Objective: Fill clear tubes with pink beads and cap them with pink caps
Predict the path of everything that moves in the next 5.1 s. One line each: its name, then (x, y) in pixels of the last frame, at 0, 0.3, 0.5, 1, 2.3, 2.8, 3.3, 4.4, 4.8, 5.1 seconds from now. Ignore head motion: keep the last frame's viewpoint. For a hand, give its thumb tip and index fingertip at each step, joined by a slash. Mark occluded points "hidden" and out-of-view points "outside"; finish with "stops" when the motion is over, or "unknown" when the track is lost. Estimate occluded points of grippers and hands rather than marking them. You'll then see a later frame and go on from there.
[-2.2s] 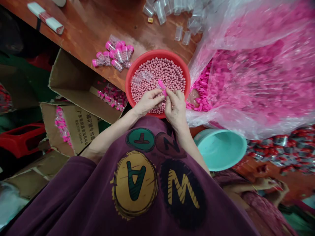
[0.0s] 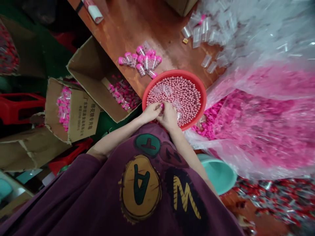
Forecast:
clear plastic tube: (159, 109) (155, 100) (152, 93) (145, 77) stops
pink cap: (162, 106) (159, 98) (156, 92) (150, 78) stops
clear plastic tube: hidden (168, 89) (167, 88) (179, 96) (179, 103) (179, 110) (177, 111) (176, 115) stops
pink cap: hidden hidden hidden hidden hidden (215, 125) (190, 108) (187, 110) (185, 113) (186, 115)
right hand: (155, 112)/(159, 100) (167, 102)/(169, 94) (167, 94)/(170, 86) (179, 99)/(181, 92) (194, 122)/(194, 120) (212, 119)/(207, 121) (191, 109)/(189, 109) (187, 115)/(183, 114) (185, 117)/(181, 115) (187, 119)/(183, 118)

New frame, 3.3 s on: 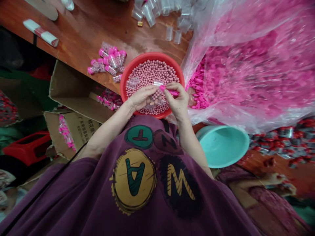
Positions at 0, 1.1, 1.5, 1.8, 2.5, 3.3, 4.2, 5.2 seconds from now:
clear plastic tube: (155, 96) (156, 100) (156, 102) (157, 100) (157, 101) (156, 101) (139, 91) (107, 76)
pink cap: (164, 88) (162, 91) (162, 95) (164, 97) (161, 96) (158, 96) (142, 88) (105, 69)
left hand: (161, 86)/(162, 91) (162, 91)/(161, 94) (164, 96)/(162, 98) (163, 96)/(163, 97) (164, 98)/(162, 98) (162, 98)/(159, 100) (142, 87)/(141, 88) (158, 85)/(161, 83)
right hand: (164, 89)/(165, 89) (163, 95)/(161, 96) (163, 98)/(161, 99) (166, 100)/(163, 100) (164, 101)/(159, 98) (151, 107)/(156, 91) (150, 98)/(151, 86) (185, 105)/(183, 100)

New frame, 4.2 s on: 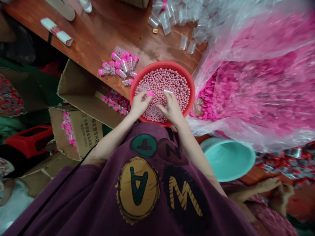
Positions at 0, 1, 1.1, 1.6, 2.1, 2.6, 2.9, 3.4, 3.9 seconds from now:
clear plastic tube: (147, 97) (116, 79) stops
pink cap: (150, 94) (115, 73) stops
clear plastic tube: (168, 92) hidden hidden (167, 93) (167, 93) (167, 93) (166, 96) (165, 98) (164, 101)
pink cap: hidden hidden hidden (193, 100) (178, 104) (182, 98) (175, 92) (170, 95) (169, 98)
left hand: (151, 94)/(150, 95) (166, 93)/(170, 90) (167, 97)/(173, 93) (168, 95)/(171, 89) (165, 93)/(167, 92) (167, 98)/(170, 88) (171, 98)/(173, 90) (172, 94)/(171, 93) (169, 99)/(168, 95)
right hand: (157, 105)/(159, 93) (191, 114)/(189, 109) (186, 112)/(186, 106) (188, 99)/(192, 98) (181, 104)/(175, 101) (182, 99)/(182, 93) (176, 93)/(175, 90) (172, 100)/(167, 97) (171, 99)/(170, 93)

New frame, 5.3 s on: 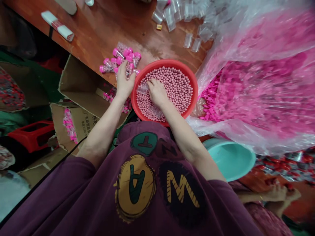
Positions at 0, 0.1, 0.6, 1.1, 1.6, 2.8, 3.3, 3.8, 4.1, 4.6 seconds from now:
clear plastic tube: (147, 85) (150, 85) (168, 96) (173, 91) (178, 95) (173, 99) (175, 100) (174, 101) stops
pink cap: hidden hidden hidden hidden (198, 102) (181, 93) (184, 97) (183, 98) stops
left hand: (137, 70)/(131, 60) (141, 75)/(137, 68) (164, 96)/(169, 91) (167, 96)/(169, 97) (176, 101)/(181, 96) (181, 99)/(180, 98) (183, 101)/(180, 100) stops
right hand: (149, 88)/(145, 82) (149, 87)/(147, 84) (162, 101)/(160, 103) (195, 99)/(195, 98) (191, 109)/(190, 103) (183, 97)/(182, 88) (184, 101)/(182, 94) (185, 102)/(184, 93) (183, 101)/(182, 96) (184, 103)/(179, 98)

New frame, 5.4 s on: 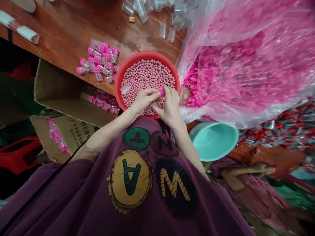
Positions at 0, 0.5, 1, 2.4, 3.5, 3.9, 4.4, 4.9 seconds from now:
clear plastic tube: (158, 96) (155, 96) (108, 65) hidden hidden hidden hidden hidden
pink cap: (161, 91) (158, 92) (113, 60) hidden hidden hidden hidden hidden
clear plastic tube: (125, 89) (125, 89) (125, 89) (161, 83) (158, 88) (159, 89) (157, 91) (157, 93)
pink cap: hidden hidden hidden (191, 89) (163, 82) (164, 84) (161, 85) (161, 87)
left hand: (164, 92)/(160, 96) (162, 91)/(158, 97) (119, 63)/(115, 57) (158, 90)/(162, 84) (159, 90)/(164, 87) (158, 93)/(167, 85) (162, 91)/(163, 90) (162, 89)/(162, 90)
right hand: (151, 103)/(159, 85) (149, 103)/(154, 89) (127, 91)/(121, 87) (192, 88)/(189, 88) (164, 89)/(165, 82) (163, 93)/(163, 84) (165, 89)/(162, 87) (163, 89)/(161, 87)

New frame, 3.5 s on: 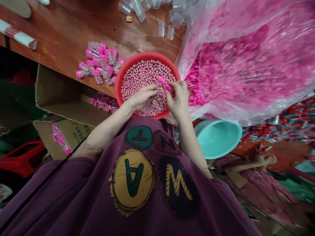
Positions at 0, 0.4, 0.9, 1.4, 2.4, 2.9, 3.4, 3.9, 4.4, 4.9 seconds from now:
clear plastic tube: (158, 90) (160, 90) (158, 93) (158, 95) (158, 97) (161, 100) (106, 69) hidden hidden hidden
pink cap: (164, 83) (165, 85) (162, 86) (161, 88) (162, 91) (164, 93) (110, 65) hidden hidden hidden
clear plastic tube: hidden hidden hidden hidden hidden hidden (157, 104) (154, 89) (159, 91) (152, 87)
left hand: (159, 91)/(165, 88) (159, 94)/(168, 86) (163, 92)/(164, 91) (163, 90)/(163, 91) (161, 90)/(161, 93) (162, 92)/(164, 94) (125, 75)/(116, 65) (152, 97)/(153, 87) (159, 92)/(158, 91) (153, 91)/(154, 88)
right hand: (165, 90)/(166, 83) (164, 94)/(163, 85) (167, 90)/(162, 88) (164, 90)/(161, 88) (151, 105)/(158, 86) (151, 104)/(159, 88) (154, 99)/(153, 98) (156, 85)/(157, 91) (156, 93)/(154, 95) (187, 91)/(184, 92)

